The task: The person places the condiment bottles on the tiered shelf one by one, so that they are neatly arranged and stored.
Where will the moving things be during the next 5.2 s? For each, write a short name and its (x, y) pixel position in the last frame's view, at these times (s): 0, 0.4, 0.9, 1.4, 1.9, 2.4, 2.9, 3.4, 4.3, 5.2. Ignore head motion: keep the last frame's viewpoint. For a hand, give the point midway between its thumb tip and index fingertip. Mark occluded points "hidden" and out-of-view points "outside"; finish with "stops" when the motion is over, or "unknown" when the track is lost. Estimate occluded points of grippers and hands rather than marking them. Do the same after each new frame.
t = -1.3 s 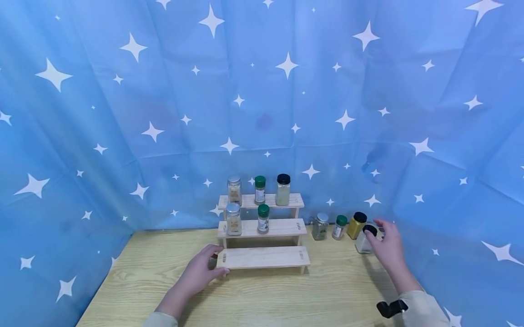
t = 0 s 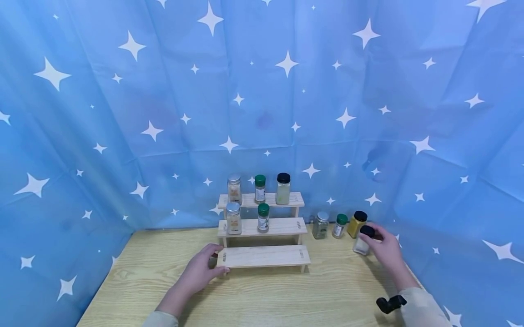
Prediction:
black-lidded jar of white powder: (364, 240) (359, 235) (342, 224) (317, 216) (296, 215) (287, 216) stops
right hand: (369, 229) (366, 227) (349, 216) (323, 207) (300, 208) (291, 208) (290, 206) (303, 213) (333, 215) (327, 215)

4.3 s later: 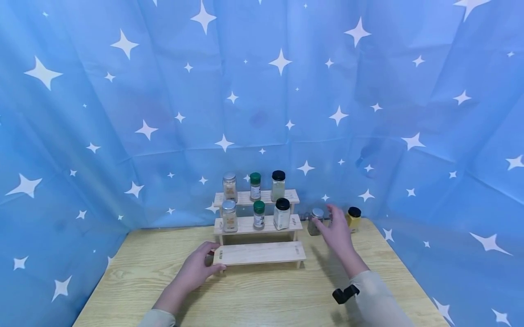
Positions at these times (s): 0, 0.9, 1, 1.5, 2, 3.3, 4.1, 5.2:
silver-lidded jar of herbs: (315, 222) (315, 221) (315, 221) (316, 226) (318, 227) (274, 242) (243, 243) (230, 246)
right hand: (327, 212) (322, 212) (322, 213) (323, 217) (324, 218) (278, 231) (244, 233) (232, 238)

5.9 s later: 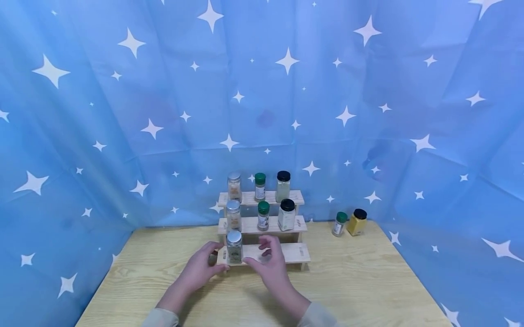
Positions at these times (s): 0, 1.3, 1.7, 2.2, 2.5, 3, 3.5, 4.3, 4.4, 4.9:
green-capped spice bottle: (340, 223) (340, 223) (340, 223) (341, 222) (341, 223) (340, 223) (337, 226) (322, 235) (319, 237) (294, 241)
right hand: (257, 248) (345, 233) (350, 225) (348, 221) (348, 219) (346, 217) (344, 220) (330, 229) (325, 230) (300, 235)

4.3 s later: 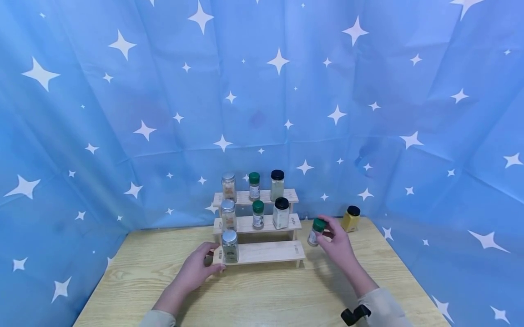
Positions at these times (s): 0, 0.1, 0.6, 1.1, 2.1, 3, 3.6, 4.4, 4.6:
green-capped spice bottle: (316, 232) (313, 234) (289, 239) (271, 242) (260, 245) stops
right hand: (323, 226) (319, 227) (294, 233) (276, 236) (263, 239) (280, 239) (347, 221) (357, 210) (357, 211)

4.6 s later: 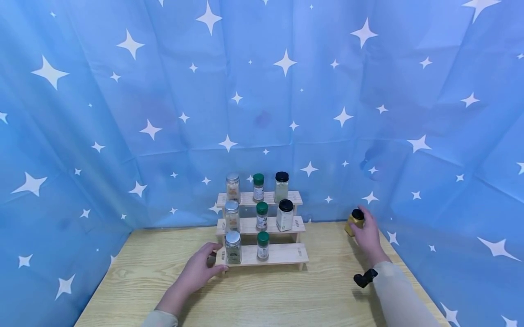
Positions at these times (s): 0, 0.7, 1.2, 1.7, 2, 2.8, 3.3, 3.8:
black-lidded jar of yellow powder: (355, 222) (354, 224) (342, 228) (325, 233) (315, 238) (290, 243) stops
right hand: (362, 214) (360, 217) (348, 223) (329, 227) (318, 233) (292, 237) (289, 239) (288, 238)

